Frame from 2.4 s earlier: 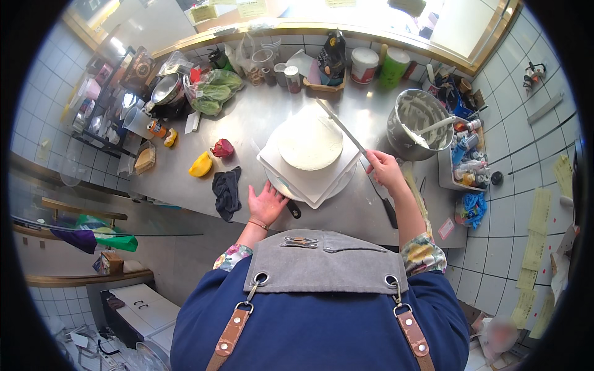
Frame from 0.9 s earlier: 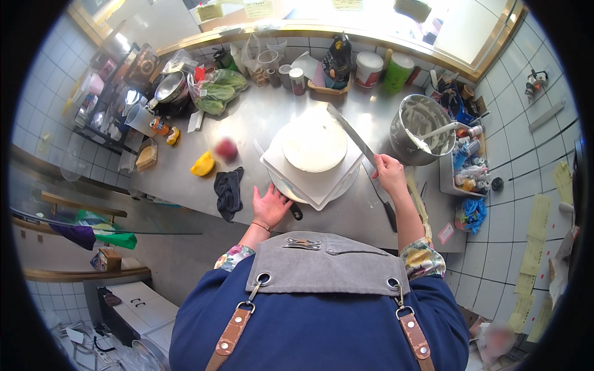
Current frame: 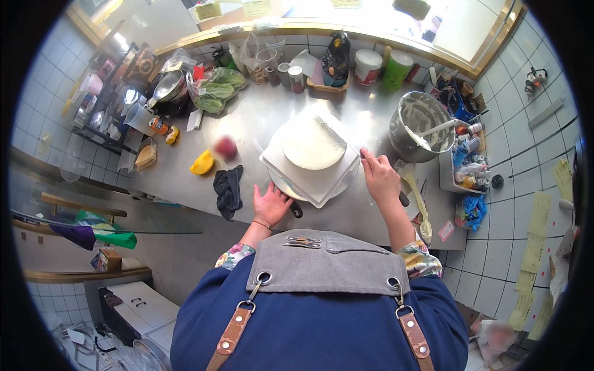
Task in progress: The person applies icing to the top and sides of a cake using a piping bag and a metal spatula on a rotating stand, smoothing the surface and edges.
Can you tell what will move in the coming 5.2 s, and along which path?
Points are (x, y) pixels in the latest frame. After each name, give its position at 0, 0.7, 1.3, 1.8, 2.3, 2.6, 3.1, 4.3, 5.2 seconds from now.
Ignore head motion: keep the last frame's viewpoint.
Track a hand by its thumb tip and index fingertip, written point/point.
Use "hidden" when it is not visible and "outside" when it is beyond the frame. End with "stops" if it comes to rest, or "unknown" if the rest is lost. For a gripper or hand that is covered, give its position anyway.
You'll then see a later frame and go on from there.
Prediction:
long metal icing spatula with black handle: (351, 146) (355, 147) (407, 148) (428, 156) (430, 174) (399, 149) (414, 161) (439, 172) (398, 179)
left hand: (256, 183)/(279, 175) (257, 184)/(280, 176) (260, 190)/(283, 184) (266, 185)/(288, 182) (268, 186)/(292, 183) (268, 185)/(293, 183) (269, 185)/(294, 182) (270, 185)/(296, 181) (268, 182)/(292, 176)
right hand: (365, 161)/(365, 152) (371, 163)/(370, 153) (403, 187)/(412, 163) (430, 159)/(422, 162) (428, 184)/(422, 192) (401, 164)/(396, 171) (416, 167)/(407, 174) (435, 190)/(436, 184) (399, 206)/(402, 191)

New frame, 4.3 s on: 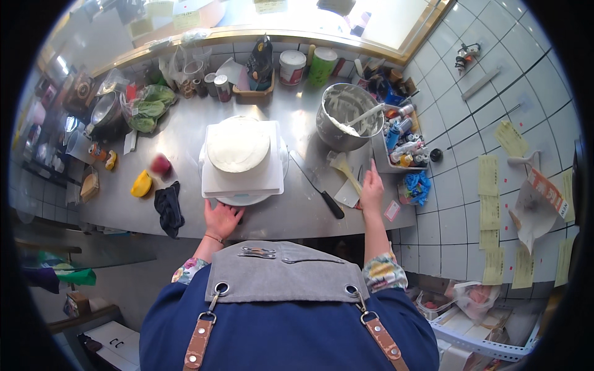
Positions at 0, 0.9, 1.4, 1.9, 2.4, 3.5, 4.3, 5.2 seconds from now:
long metal icing spatula with black handle: (372, 156) (329, 169) (312, 123) (196, 165) (216, 159) (221, 154) (221, 146) (217, 140)
white frosted cake on square board: (239, 150) (239, 150) (239, 150) (239, 150) (242, 159) (240, 164) (242, 168) (239, 174)
left hand: (206, 196)/(230, 189) (204, 193)/(227, 184) (215, 191)/(234, 181) (206, 196)/(228, 185) (214, 200)/(241, 191) (192, 197)/(221, 184) (187, 192)/(216, 178) (186, 191)/(215, 181)
right hand: (370, 174)/(371, 168) (335, 195)/(336, 180) (327, 155)/(323, 140) (203, 153)/(194, 152) (212, 157)/(221, 151) (222, 153)/(227, 150) (225, 155)/(228, 154) (220, 156)/(223, 156)

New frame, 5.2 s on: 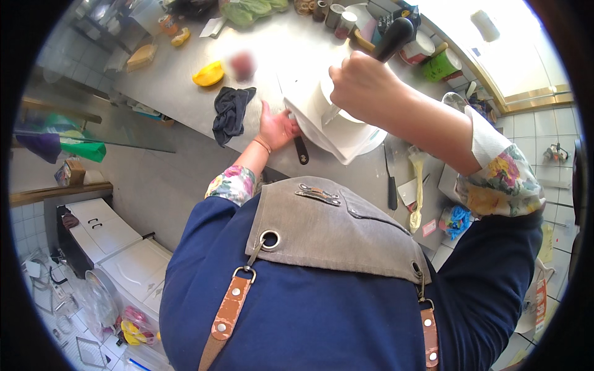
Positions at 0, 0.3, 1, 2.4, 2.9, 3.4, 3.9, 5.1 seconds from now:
long metal icing spatula with black handle: (362, 74) (367, 75) (363, 73) (366, 80) (453, 160) (454, 159) (419, 213) (392, 151)
white frosted cake on square board: (340, 116) (341, 118) (336, 124) (327, 122) (352, 95) stops
round rotating cake stand: (336, 137) (335, 138) (333, 139) (334, 139) (333, 128) (333, 124) (332, 128) (336, 129)
left hand: (265, 102)/(303, 108) (264, 98)/(303, 107) (256, 101)/(295, 101) (255, 99)/(293, 98) (255, 91)/(295, 94) (257, 92)/(293, 93) (252, 94)/(279, 94) (301, 125)/(293, 127)
right hand: (355, 92)/(358, 94) (359, 93)/(362, 94) (351, 101)/(355, 101) (357, 104)/(360, 104) (454, 164)/(456, 159) (446, 171)/(455, 163) (411, 226)/(424, 216) (376, 150)/(377, 154)

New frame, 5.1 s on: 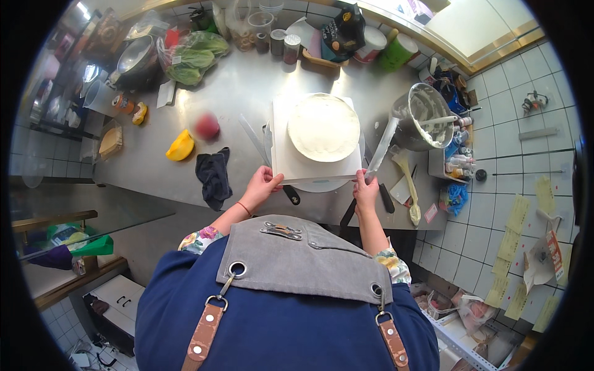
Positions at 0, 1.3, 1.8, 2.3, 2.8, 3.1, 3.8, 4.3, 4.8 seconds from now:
long metal icing spatula with black handle: (374, 165) (396, 165) (390, 170) (383, 151) (383, 172) (378, 171) (384, 182) stops
left hand: (282, 173)/(275, 175) (266, 136)/(270, 142) (267, 125)/(270, 131) (267, 134)/(269, 138) (290, 103)/(286, 105) (284, 205)/(284, 203) (247, 161)/(276, 156) (267, 173)/(303, 178) (277, 114)/(276, 117)
right hand: (359, 169)/(361, 171) (399, 193)/(405, 172) (392, 189)/(396, 175) (391, 180)/(396, 159) (388, 202)/(392, 182) (385, 203)/(389, 183) (391, 208)/(396, 190) (387, 207)/(389, 188) (387, 209)/(391, 192)

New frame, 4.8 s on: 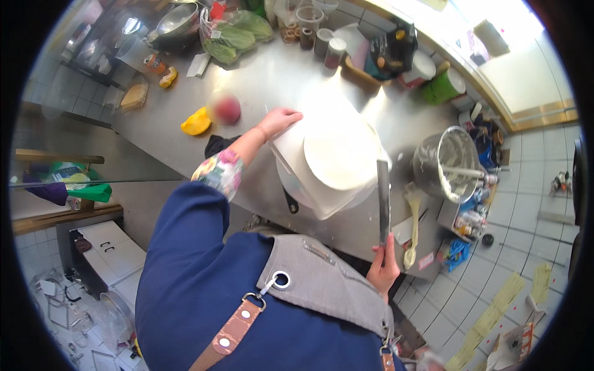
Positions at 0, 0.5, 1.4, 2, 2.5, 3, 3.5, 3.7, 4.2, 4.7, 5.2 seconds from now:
long metal icing spatula with black handle: (384, 218) (407, 215) (367, 226) (367, 225) (366, 222) (367, 217) (367, 213) (367, 213) (366, 208) (367, 201) (365, 195)
left hand: (302, 117)/(301, 119) (293, 150)/(294, 151) (280, 214)/(285, 220) (280, 212)/(285, 218) (280, 210)/(285, 216) (280, 209)/(285, 214) (279, 209)/(285, 214) (279, 209)/(283, 212) (271, 200)/(253, 168) unknown
right hand: (381, 249)/(390, 234) (391, 245)/(405, 231) (376, 259)/(378, 243) (373, 257)/(380, 240) (373, 254)/(380, 236) (373, 250)/(380, 232) (375, 246)/(381, 227) (376, 246)/(379, 227) (376, 241)/(379, 222) (376, 234)/(379, 214) (374, 229)/(377, 208)

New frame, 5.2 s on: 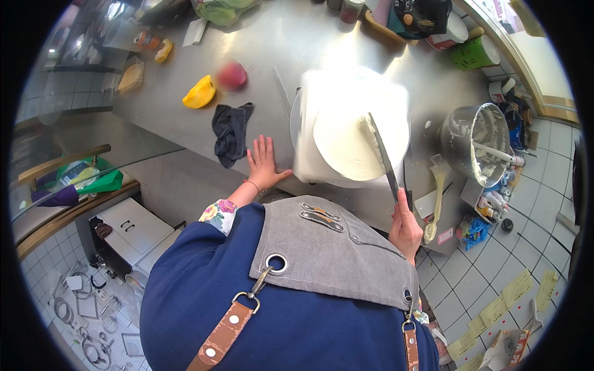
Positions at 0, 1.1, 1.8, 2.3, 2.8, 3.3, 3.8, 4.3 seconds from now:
long metal icing spatula with black handle: (390, 172) (459, 206) (457, 178) (417, 238) (453, 217) (411, 224) (441, 247) (351, 165)
white frosted cake on square board: (357, 133) (368, 141) (369, 138) (364, 136) (365, 137) (360, 134) (360, 134) (356, 140)
round rotating cake stand: (345, 160) (339, 158) (337, 156) (333, 165) (336, 163) (331, 165) (331, 165) (331, 172)
left hand: (290, 173)/(267, 138) (311, 155)/(336, 166) (302, 151)/(329, 165) (304, 149)/(328, 165) (288, 140)/(317, 154) (281, 137)/(309, 151) (271, 124)/(303, 125) (299, 161)/(335, 164)
right hand: (397, 209)/(403, 189) (447, 211)/(458, 207) (439, 188)/(453, 184) (395, 260)/(403, 258) (445, 225)/(446, 225) (402, 235)/(401, 235) (444, 306)/(452, 305) (354, 173)/(356, 165)

